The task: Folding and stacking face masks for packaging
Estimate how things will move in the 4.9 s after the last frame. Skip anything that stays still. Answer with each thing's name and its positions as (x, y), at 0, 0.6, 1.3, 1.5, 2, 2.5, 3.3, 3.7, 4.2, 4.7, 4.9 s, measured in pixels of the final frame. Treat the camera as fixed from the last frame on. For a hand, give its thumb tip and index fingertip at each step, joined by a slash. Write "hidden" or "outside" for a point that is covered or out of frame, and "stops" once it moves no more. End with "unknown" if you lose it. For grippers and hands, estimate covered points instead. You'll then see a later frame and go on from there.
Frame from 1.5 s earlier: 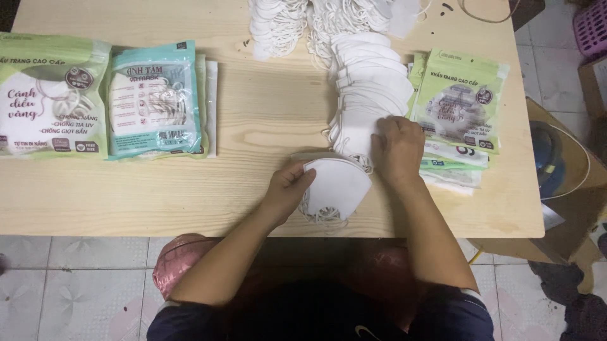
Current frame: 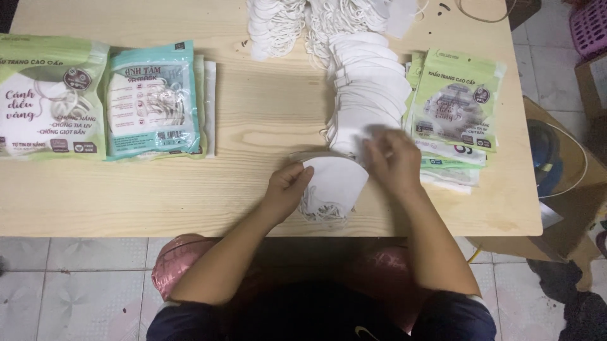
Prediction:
white face mask: (363, 131) (364, 134) (388, 138) (396, 154) (335, 178) (336, 180) (334, 180) hidden hidden hidden hidden
white face mask: hidden hidden hidden hidden (364, 129) (362, 131) (367, 131) (336, 179) stops
white face mask: hidden hidden hidden hidden hidden hidden hidden (364, 127) (364, 127) (366, 132) (379, 150)
left hand: (306, 171)/(314, 174) (308, 169)/(316, 174) (308, 168)/(314, 177) (308, 168)/(315, 177) (307, 164)/(313, 178) (307, 171)/(314, 177) (308, 173)/(308, 153) (307, 164)/(316, 161) (308, 161)/(317, 168) (310, 165)/(314, 173) (309, 164)/(316, 165)
right hand: (361, 142)/(371, 140) (372, 136)/(378, 128) (405, 141)/(414, 137) (420, 142)/(423, 139) (343, 166)/(348, 161) (375, 141)/(381, 125) (401, 130)/(403, 129) (357, 162)/(358, 157) (368, 140)/(375, 133) (392, 130)/(395, 130) (399, 140)/(402, 138)

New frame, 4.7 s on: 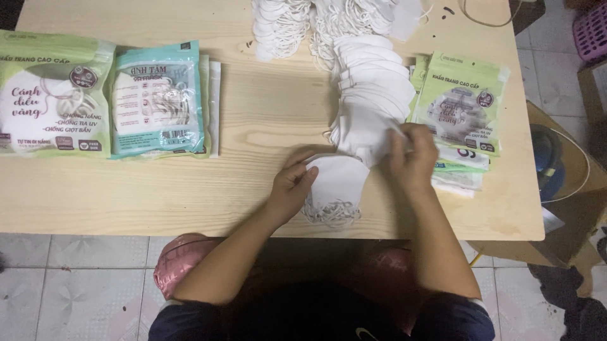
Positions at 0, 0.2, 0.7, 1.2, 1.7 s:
white face mask: (370, 134) (383, 152) (342, 182) stops
left hand: (314, 167)/(317, 174) (313, 165)/(320, 166) (314, 157)/(328, 160) (315, 164)/(326, 161) (314, 168)/(322, 166)
right hand: (396, 133)/(399, 132) (403, 143)/(406, 141) (357, 169)/(361, 168) (358, 161)/(361, 161) (376, 142)/(387, 130)

